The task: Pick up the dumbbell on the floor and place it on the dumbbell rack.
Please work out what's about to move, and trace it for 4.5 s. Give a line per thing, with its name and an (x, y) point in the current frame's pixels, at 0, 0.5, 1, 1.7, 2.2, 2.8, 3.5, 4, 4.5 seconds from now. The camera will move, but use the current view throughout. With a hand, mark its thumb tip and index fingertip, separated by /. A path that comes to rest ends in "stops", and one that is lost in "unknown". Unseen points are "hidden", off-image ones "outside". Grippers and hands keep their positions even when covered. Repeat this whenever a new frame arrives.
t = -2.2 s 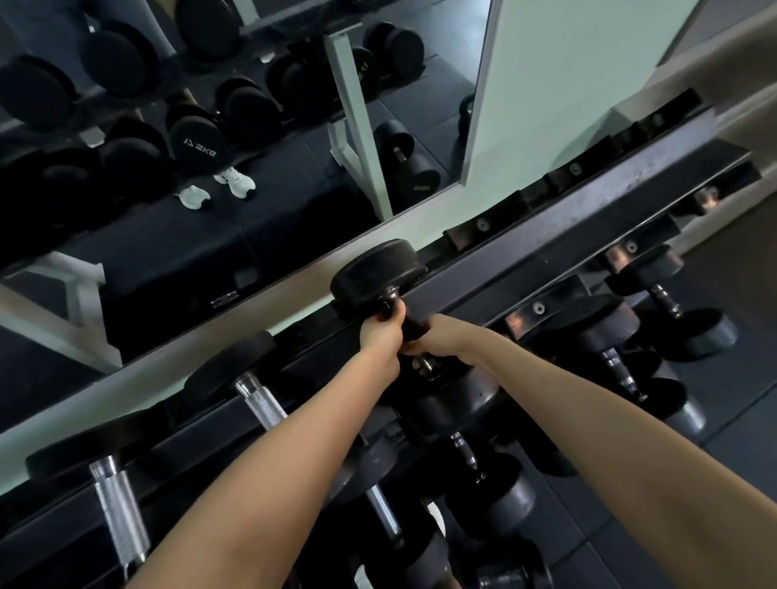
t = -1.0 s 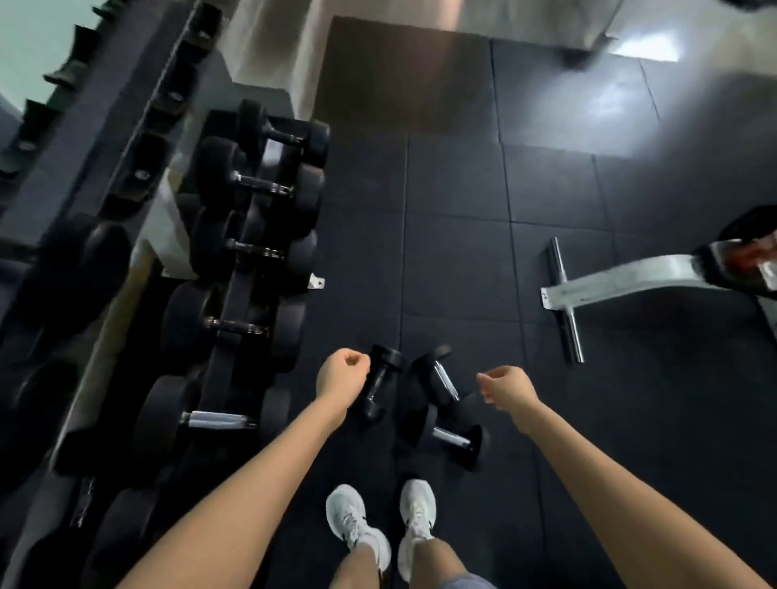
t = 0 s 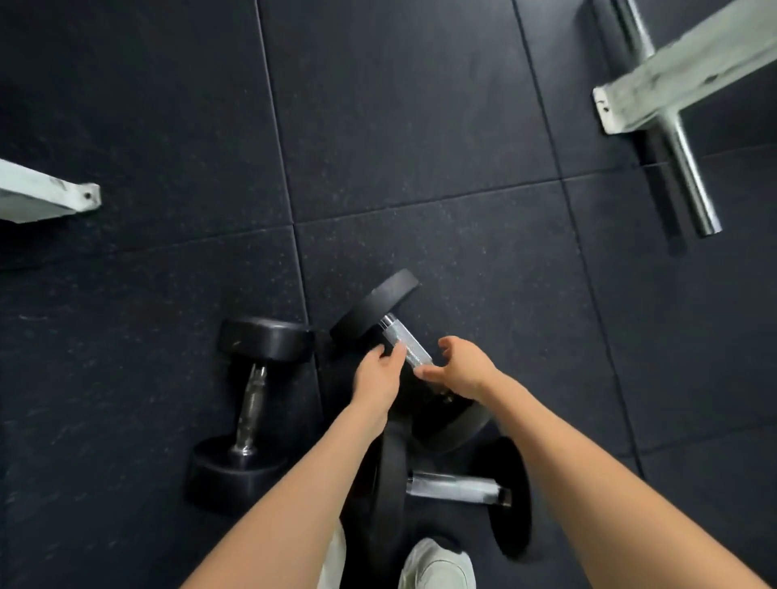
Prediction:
left hand: (403, 341)/(388, 345) (407, 339)/(408, 342) unknown
right hand: (412, 370)/(437, 351) (403, 389)/(425, 389) unknown

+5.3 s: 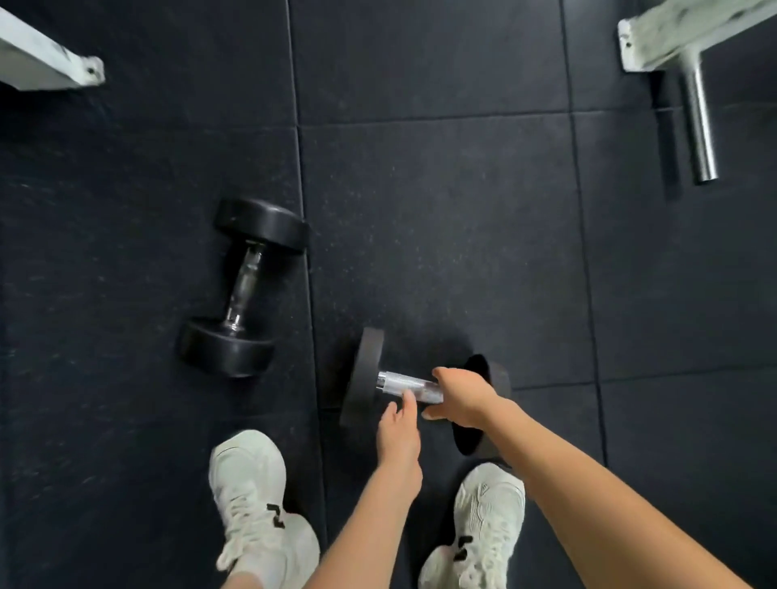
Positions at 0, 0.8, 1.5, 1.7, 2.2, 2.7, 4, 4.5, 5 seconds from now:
black dumbbell with chrome handle: (415, 389) (357, 504) hidden hidden hidden hidden hidden hidden hidden
left hand: (414, 389)/(418, 400) (351, 420)/(366, 434) unknown
right hand: (421, 413)/(437, 390) (359, 541)/(370, 556) unknown

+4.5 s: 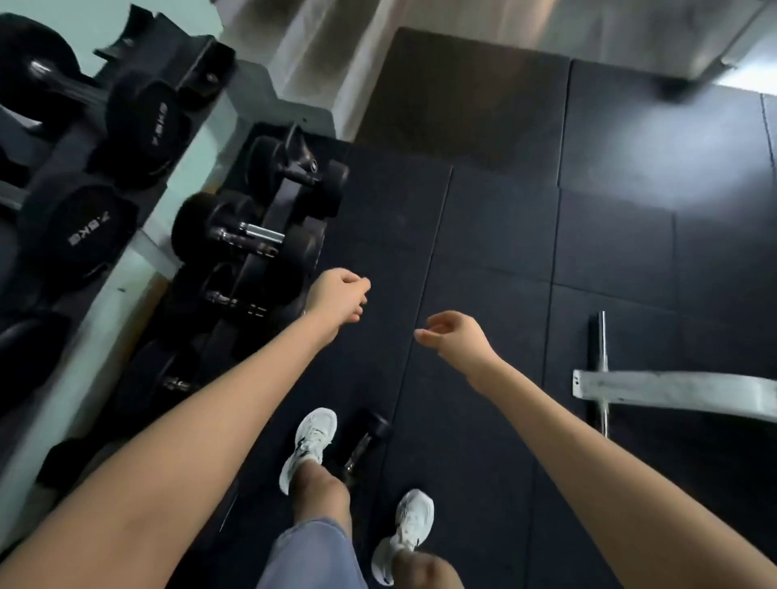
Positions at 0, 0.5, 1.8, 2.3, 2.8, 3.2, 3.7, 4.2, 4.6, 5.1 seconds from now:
black dumbbell with dark handle: (361, 449) (361, 449) (369, 451) (402, 377) (341, 167) (283, 75) (179, 32) (139, 18) (138, 20) (139, 28)
left hand: (366, 282)/(368, 288) (361, 405)/(360, 424) (380, 428)/(382, 433) (408, 331)/(406, 335) (342, 136)/(341, 131) (278, 57)/(276, 54) (163, 7)/(160, 5) outside outside/(134, 10) (121, 7)/(125, 15)
right hand: (414, 330)/(426, 322) (385, 451)/(397, 452) (356, 457)/(356, 464) (388, 390)/(397, 407) (329, 180)/(340, 195) (282, 95)/(279, 92) (191, 48)/(191, 57) (150, 35)/(150, 38) (141, 32)/(146, 40) (147, 45)/(155, 50)

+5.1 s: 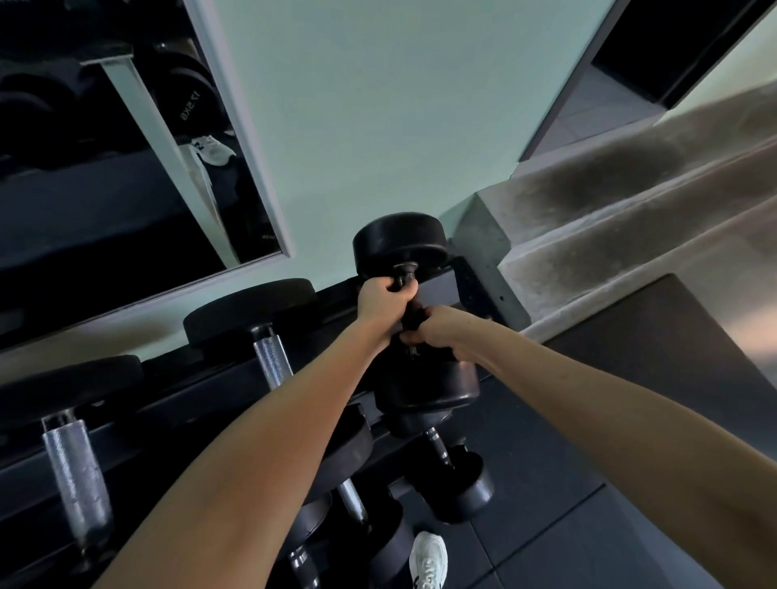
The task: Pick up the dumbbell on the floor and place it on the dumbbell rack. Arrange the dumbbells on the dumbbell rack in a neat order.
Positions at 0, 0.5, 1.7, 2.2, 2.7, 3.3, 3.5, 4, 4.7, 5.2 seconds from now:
black dumbbell with dark handle: (412, 312) (430, 320) (433, 322) (436, 322) (437, 323) (422, 321) stops
left hand: (416, 282)/(410, 301) (429, 290)/(430, 299) (395, 275)/(382, 235) (400, 281)/(397, 233) (392, 295)/(382, 233) (111, 380)/(118, 349) outside/(5, 423) outside outside outside
right hand: (401, 337)/(407, 334) (423, 345)/(425, 334) (443, 334)/(459, 329) (462, 367)/(467, 369) (463, 362)/(473, 376) (341, 416)/(363, 390) (254, 495)/(274, 467) (88, 560)/(155, 530) (105, 564)/(129, 537) (103, 574)/(121, 556)

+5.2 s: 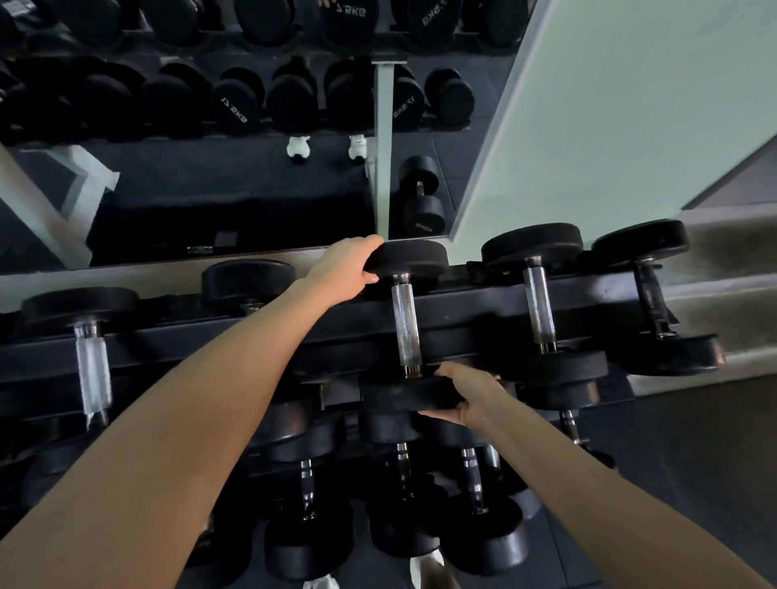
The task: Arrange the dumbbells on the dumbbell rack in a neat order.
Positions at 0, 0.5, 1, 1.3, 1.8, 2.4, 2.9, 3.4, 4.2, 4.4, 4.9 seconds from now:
left hand: (376, 277)/(381, 246) (266, 252)/(276, 224) (0, 384)/(12, 366) outside (32, 308)/(21, 313) (44, 300)/(60, 302) outside/(18, 320) outside outside outside outside
right hand: (427, 379)/(426, 377) (443, 366)/(477, 357) (185, 428)/(208, 411) (105, 413)/(167, 413) (106, 424)/(148, 421) (100, 428)/(124, 432) (79, 415)/(122, 448) outside outside stops

